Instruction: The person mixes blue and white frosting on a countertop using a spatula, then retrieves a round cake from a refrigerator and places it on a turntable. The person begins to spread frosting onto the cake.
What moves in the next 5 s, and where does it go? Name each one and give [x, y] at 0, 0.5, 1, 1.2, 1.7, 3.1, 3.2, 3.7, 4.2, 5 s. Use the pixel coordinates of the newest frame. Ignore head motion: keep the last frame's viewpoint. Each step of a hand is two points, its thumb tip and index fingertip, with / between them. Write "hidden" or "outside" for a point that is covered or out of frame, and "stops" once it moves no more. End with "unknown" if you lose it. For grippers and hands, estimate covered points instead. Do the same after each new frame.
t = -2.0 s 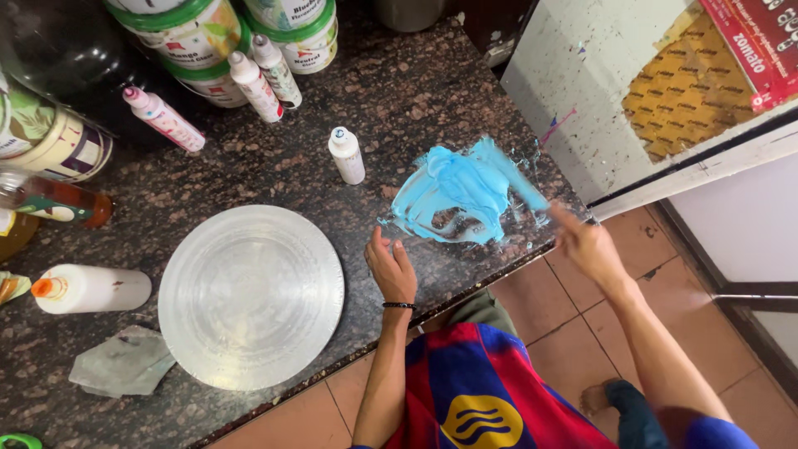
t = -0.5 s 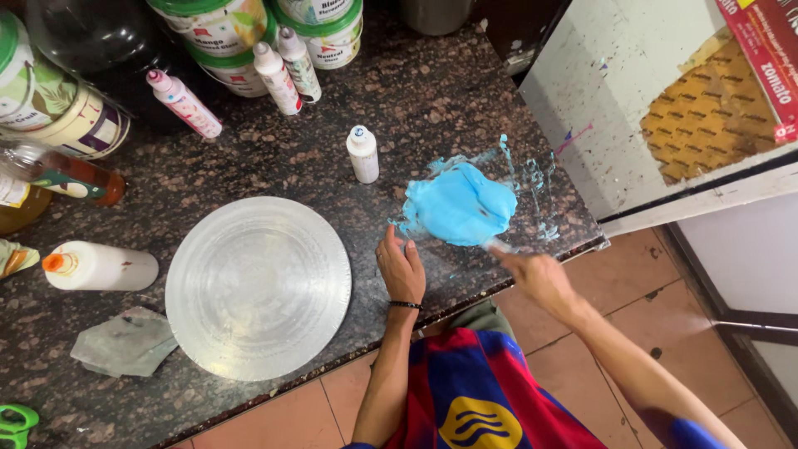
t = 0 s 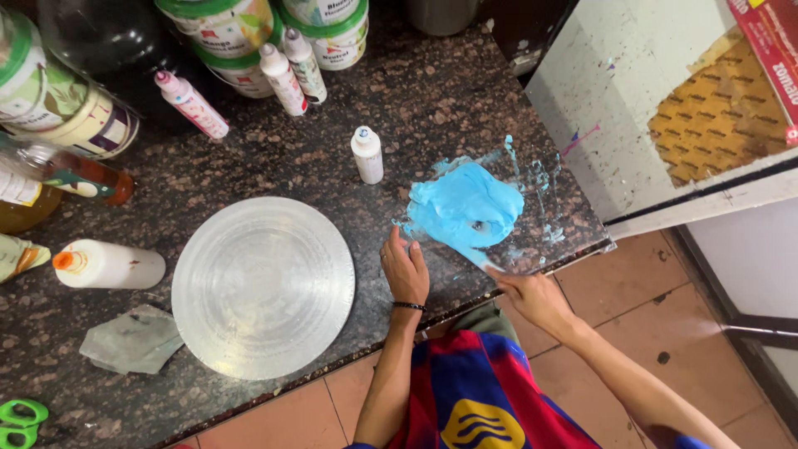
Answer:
metal icing spatula: [471, 254] [474, 257] [510, 215] [503, 229] [476, 252] [502, 226] [488, 241] [498, 247] [529, 195] [512, 224]
right hand: [519, 275]/[501, 258] [528, 278]/[513, 260] [525, 253]/[515, 236] [522, 256]/[514, 239] [516, 275]/[502, 260] [524, 256]/[512, 235] [514, 265]/[504, 249] [524, 276]/[515, 262] [545, 236]/[537, 225] [526, 261]/[515, 242]

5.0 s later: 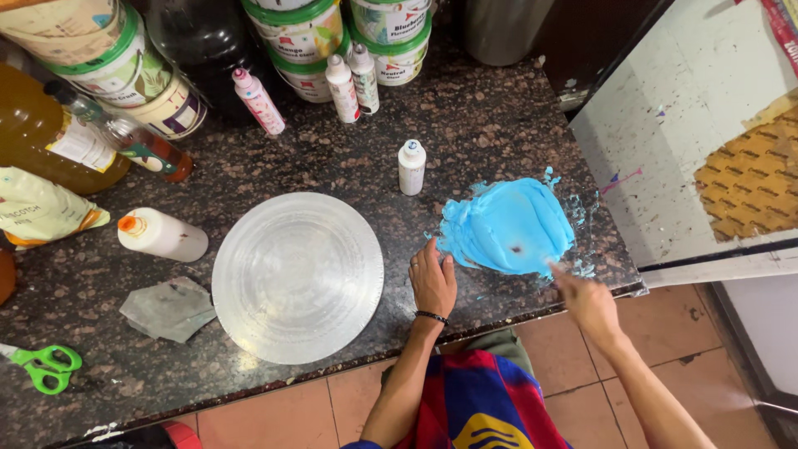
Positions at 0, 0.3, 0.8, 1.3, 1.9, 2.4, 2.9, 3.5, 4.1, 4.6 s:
metal icing spatula: [542, 253] [516, 251] [508, 250] [519, 263] [484, 268] [591, 238] [559, 212] [522, 267] [489, 256] [489, 280]
left hand: [450, 258]/[434, 238] [447, 258]/[432, 239] [430, 65]/[414, 39] [445, 25]/outside [434, 270]/[433, 260] [447, 274]/[444, 263] [446, 273]/[437, 257] [446, 271]/[438, 256] [444, 272]/[429, 254] [445, 272]/[429, 253]
right hand: [553, 292]/[544, 272] [527, 287]/[518, 263] [539, 297]/[530, 274] [527, 309]/[526, 283] [503, 308]/[502, 271] [588, 298]/[590, 281] [580, 244]/[575, 219] [546, 286]/[534, 268] [518, 304]/[507, 270] [537, 315]/[521, 291]

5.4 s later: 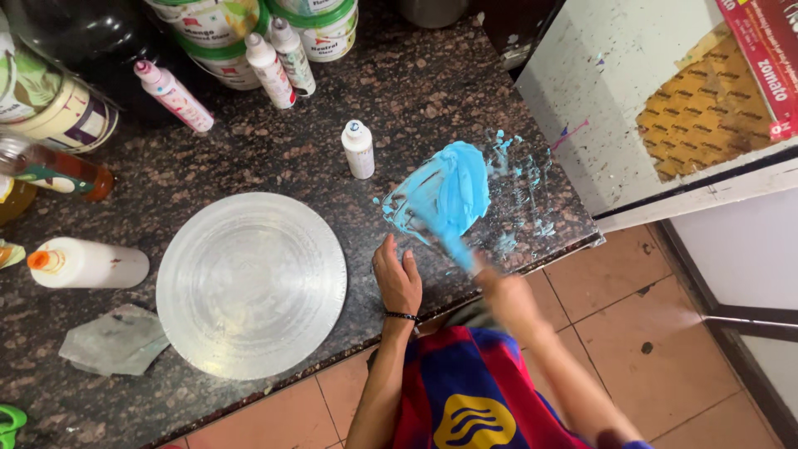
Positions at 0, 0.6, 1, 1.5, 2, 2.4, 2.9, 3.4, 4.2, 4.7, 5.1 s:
metal icing spatula: [454, 246] [477, 214] [476, 219] [485, 220] [475, 218] [486, 220] [477, 214] [490, 223] [448, 247] [436, 244] [478, 189]
mound of blue frosting: [451, 190] [449, 201] [459, 193] [461, 191] [455, 196] [461, 194] [461, 191] [461, 186] [470, 186] [460, 189] [454, 190]
right hand: [499, 278]/[495, 264] [520, 229]/[506, 214] [497, 255]/[488, 239] [499, 267]/[488, 250] [514, 234]/[502, 223] [503, 248]/[494, 237] [490, 260]/[477, 240] [510, 271]/[496, 252] [512, 273]/[489, 252] [490, 283]/[484, 257] [514, 213]/[501, 193]

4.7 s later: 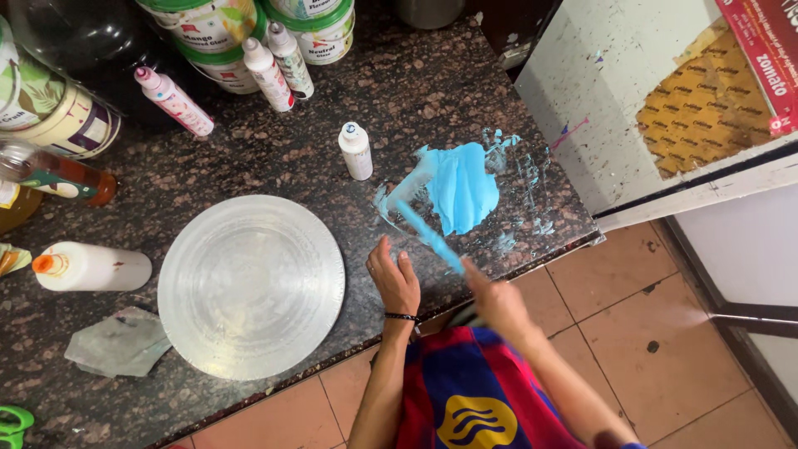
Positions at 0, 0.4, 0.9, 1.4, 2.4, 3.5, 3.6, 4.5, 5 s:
metal icing spatula: [435, 243] [476, 187] [475, 225] [442, 245] [486, 201] [483, 217] [450, 241] [452, 250] [430, 248]
right hand: [490, 281]/[484, 255] [513, 211]/[500, 190] [503, 242]/[494, 227] [488, 257]/[476, 242] [505, 234]/[495, 222] [497, 262]/[482, 241] [483, 278]/[463, 253] [514, 273]/[494, 250] [492, 284]/[483, 264]

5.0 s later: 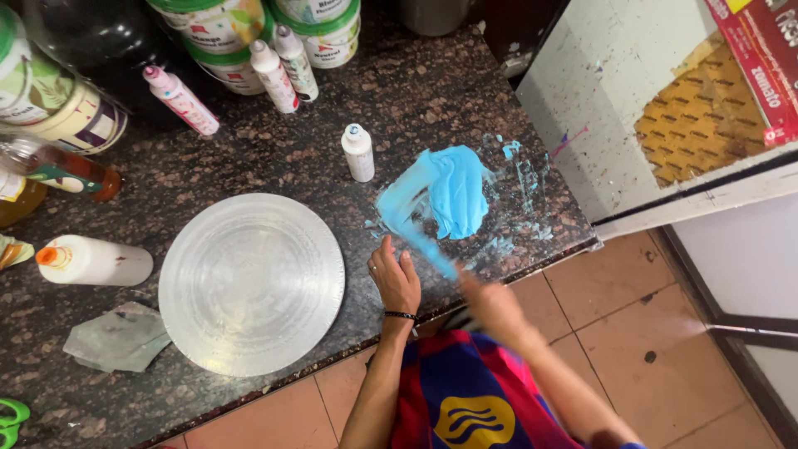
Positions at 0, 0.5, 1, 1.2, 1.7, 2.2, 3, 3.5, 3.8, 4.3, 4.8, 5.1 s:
metal icing spatula: [430, 251] [478, 186] [496, 202] [484, 220] [467, 240] [469, 247] [478, 234] [464, 236] [454, 247] [439, 250] [486, 239] [541, 183]
right hand: [491, 288]/[482, 267] [515, 212]/[496, 196] [509, 241]/[504, 225] [511, 250]/[501, 234] [501, 258]/[490, 243] [511, 273]/[497, 261] [516, 242]/[506, 236] [503, 255]/[493, 238] [493, 260]/[484, 247] [485, 282]/[467, 260] [507, 278]/[491, 251] [573, 244]/[565, 213]

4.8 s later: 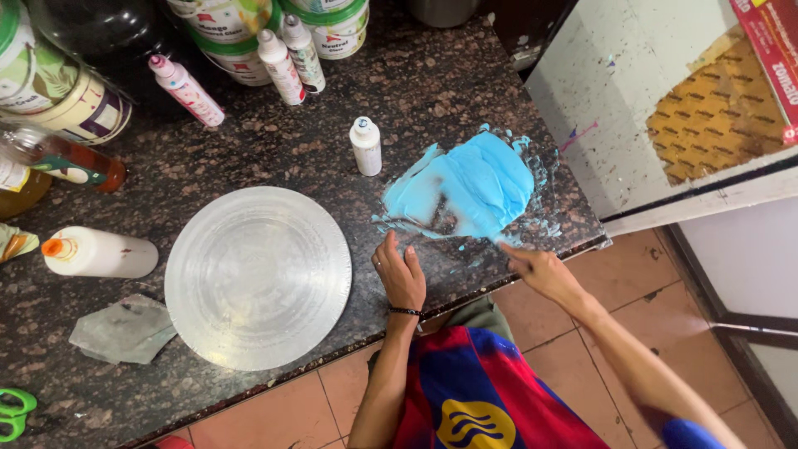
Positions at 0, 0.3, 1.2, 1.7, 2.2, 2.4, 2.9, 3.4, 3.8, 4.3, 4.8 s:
metal icing spatula: [491, 236] [548, 179] [486, 196] [487, 212] [492, 220] [472, 243] [483, 218] [484, 230] [479, 239] [437, 251] [474, 243]
mound of blue frosting: [468, 186] [467, 185] [459, 186] [456, 190] [453, 190] [454, 193] [453, 192] [460, 187] [461, 189] [457, 191] [453, 188]
right hand: [512, 275]/[497, 248] [579, 242]/[572, 210] [513, 231]/[501, 211] [505, 250]/[495, 230] [504, 256]/[494, 239] [510, 265]/[495, 250] [517, 238]/[507, 221] [504, 252]/[492, 235] [509, 260]/[495, 247] [489, 267]/[475, 249] [521, 265]/[507, 245]

